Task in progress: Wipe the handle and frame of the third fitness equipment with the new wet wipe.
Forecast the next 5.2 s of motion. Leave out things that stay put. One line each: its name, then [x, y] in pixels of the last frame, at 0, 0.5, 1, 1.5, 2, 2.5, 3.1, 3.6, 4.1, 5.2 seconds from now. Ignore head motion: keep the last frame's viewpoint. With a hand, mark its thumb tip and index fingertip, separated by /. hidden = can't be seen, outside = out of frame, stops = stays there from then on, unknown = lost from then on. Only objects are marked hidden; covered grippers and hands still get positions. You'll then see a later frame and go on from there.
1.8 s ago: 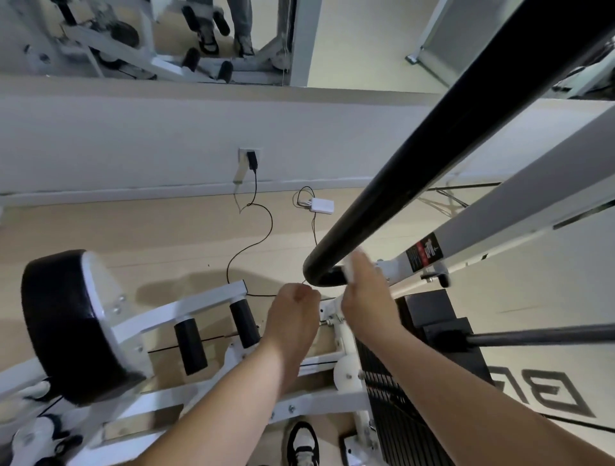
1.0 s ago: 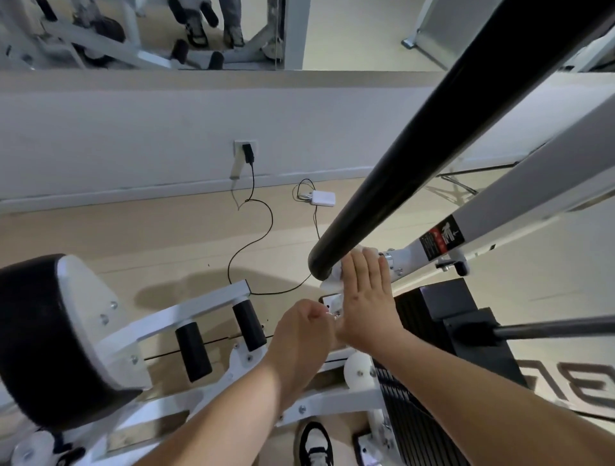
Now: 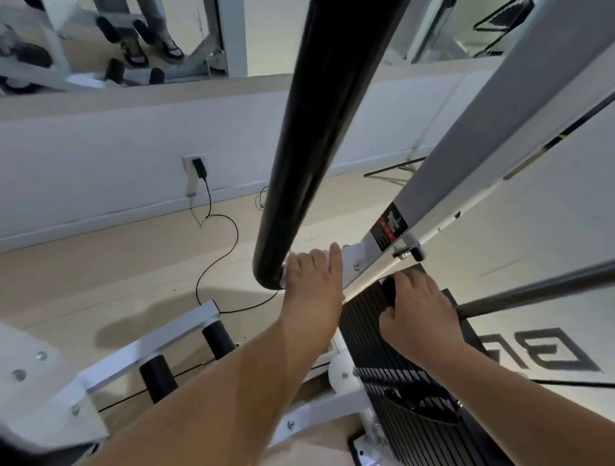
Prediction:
white wet wipe: [286, 275] [343, 242] [323, 302] [304, 362] [319, 285] [336, 281] [246, 210] [325, 242] [331, 233] [291, 277]
left hand: [325, 301]/[326, 241] [345, 248]/[329, 254] [330, 254]/[334, 246] [278, 321]/[288, 343] [315, 306]/[327, 299] [317, 272]/[332, 270] [241, 214]/[268, 233] [329, 243]/[344, 257] [326, 254]/[323, 254] unknown
right hand: [389, 307]/[391, 277] [374, 307]/[389, 298] [377, 310]/[391, 303] [376, 310]/[391, 301] [377, 311]/[393, 302] [378, 312]/[392, 302] [375, 313]/[386, 298] [377, 312]/[388, 298] [380, 316]/[393, 307] [378, 313]/[389, 302]

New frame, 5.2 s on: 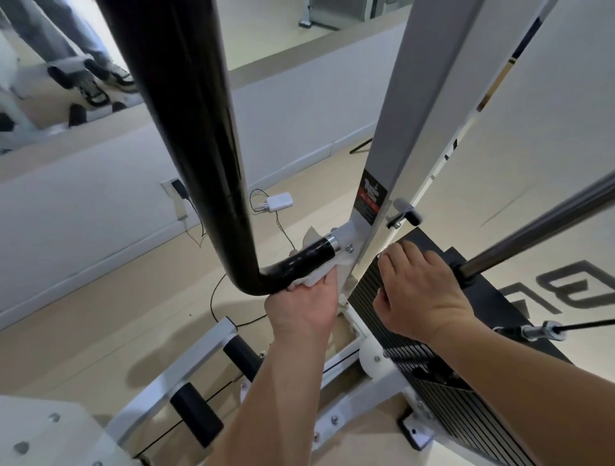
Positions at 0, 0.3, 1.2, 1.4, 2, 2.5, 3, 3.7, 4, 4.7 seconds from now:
white wet wipe: [280, 276] [267, 297] [191, 173] [7, 132] [295, 284] [256, 237] [221, 256] [130, 42] [203, 280] outside
right hand: [384, 291]/[393, 276] [379, 290]/[388, 273] [335, 302]/[309, 299] [243, 280]/[249, 228] [353, 210]/[331, 246] [244, 226]/[207, 205] [245, 300]/[205, 259] [188, 183]/[146, 65] [215, 252]/[173, 232] unknown

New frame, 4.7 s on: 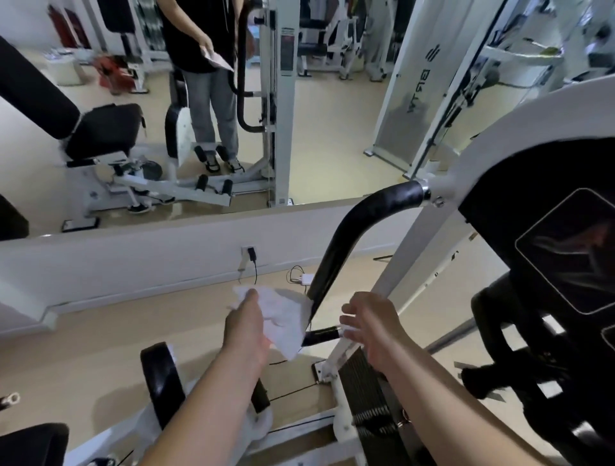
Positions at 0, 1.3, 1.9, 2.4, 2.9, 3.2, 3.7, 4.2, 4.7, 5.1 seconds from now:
white wet wipe: [281, 318] [432, 179] [381, 208] [339, 324] [292, 450] outside outside hidden hidden outside
left hand: [255, 291]/[265, 299] [432, 174]/[418, 182] [399, 253]/[403, 195] unknown
right hand: [355, 311]/[349, 309] [468, 203]/[454, 199] [449, 196]/[454, 171] [405, 282]/[408, 236] [294, 399]/[309, 376] outside outside unknown

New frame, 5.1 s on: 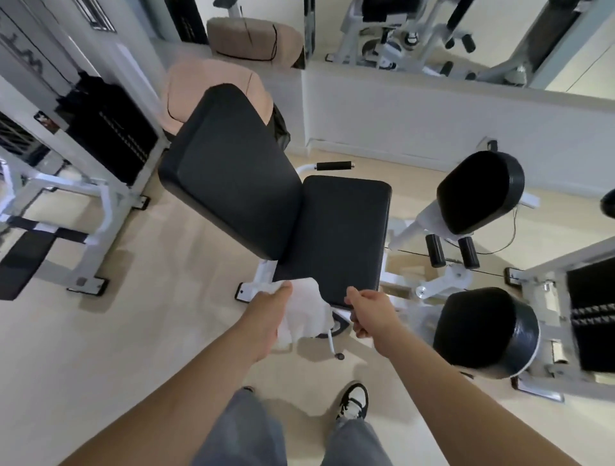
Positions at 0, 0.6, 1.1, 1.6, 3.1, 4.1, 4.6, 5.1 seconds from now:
white wet wipe: [303, 309] [271, 283] [299, 318] [285, 317] [311, 317] [288, 323] [288, 328] [295, 328]
left hand: [288, 281]/[291, 288] [279, 286]/[272, 301] [303, 325]/[301, 321] [289, 325]/[291, 321] [314, 327]/[312, 324] [285, 335]/[291, 321] [288, 340]/[295, 326] [285, 328]/[294, 320]
right hand: [351, 292]/[347, 310] [319, 320]/[315, 329] [318, 324]/[316, 311] [316, 326]/[309, 319] [319, 320]/[310, 325] [320, 319]/[317, 314] [319, 318]/[321, 308] [303, 333]/[297, 328]

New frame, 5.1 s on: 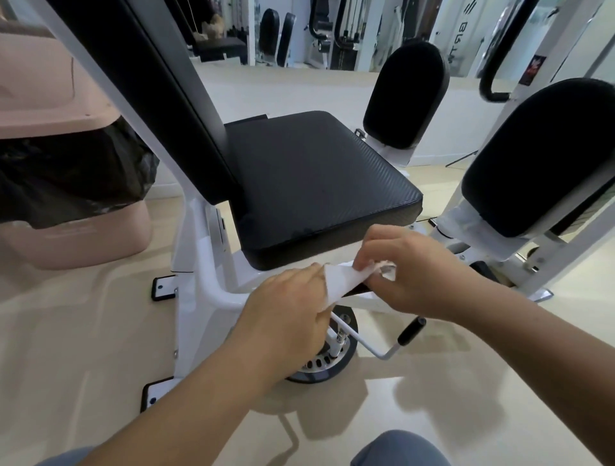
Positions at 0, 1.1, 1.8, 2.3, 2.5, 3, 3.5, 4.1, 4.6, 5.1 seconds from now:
white wet wipe: [346, 279] [334, 302] [270, 296] [314, 304] [401, 276] [350, 281] [352, 338] [273, 315] [357, 334] [381, 359]
left hand: [325, 293]/[331, 270] [235, 289]/[272, 270] [233, 279]/[268, 260] [232, 279]/[269, 264] [234, 277]/[267, 261] [235, 276]/[268, 268] [238, 278]/[270, 267] [235, 279]/[269, 272] [351, 343]/[353, 340] [381, 337]/[373, 339]
right hand: [366, 274]/[351, 271] [292, 335]/[300, 321] [281, 296]/[294, 286] [271, 279]/[278, 291] [295, 264]/[325, 290] [252, 274]/[264, 291] [371, 287]/[356, 289] [297, 271]/[270, 261] [367, 309]/[338, 313] [387, 338]/[376, 332]

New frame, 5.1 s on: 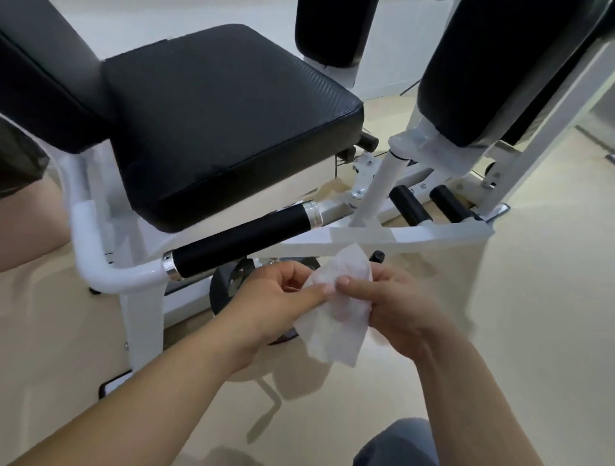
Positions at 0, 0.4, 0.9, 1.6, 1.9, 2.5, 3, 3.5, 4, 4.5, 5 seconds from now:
white wet wipe: [336, 307] [385, 302] [360, 275] [372, 256] [355, 275] [350, 291] [368, 252] [347, 277] [368, 250] [347, 279] [428, 221]
left hand: [332, 283]/[324, 287] [366, 259]/[375, 263] [349, 256]/[351, 253] [328, 296]/[344, 290] [330, 315]/[347, 287] [325, 317]/[339, 288] [328, 320]/[340, 283] [328, 324]/[340, 282] [330, 325]/[337, 284] [328, 325]/[336, 276] [338, 336]/[345, 304]
right hand: [340, 283]/[329, 279] [414, 282]/[402, 272] [374, 280]/[359, 257] [373, 249]/[363, 243] [354, 271]/[353, 265] [344, 284]/[339, 282] [367, 247]/[359, 253] [346, 274]/[340, 278] [367, 245]/[362, 254] [349, 272]/[346, 278] [428, 196]/[401, 208]

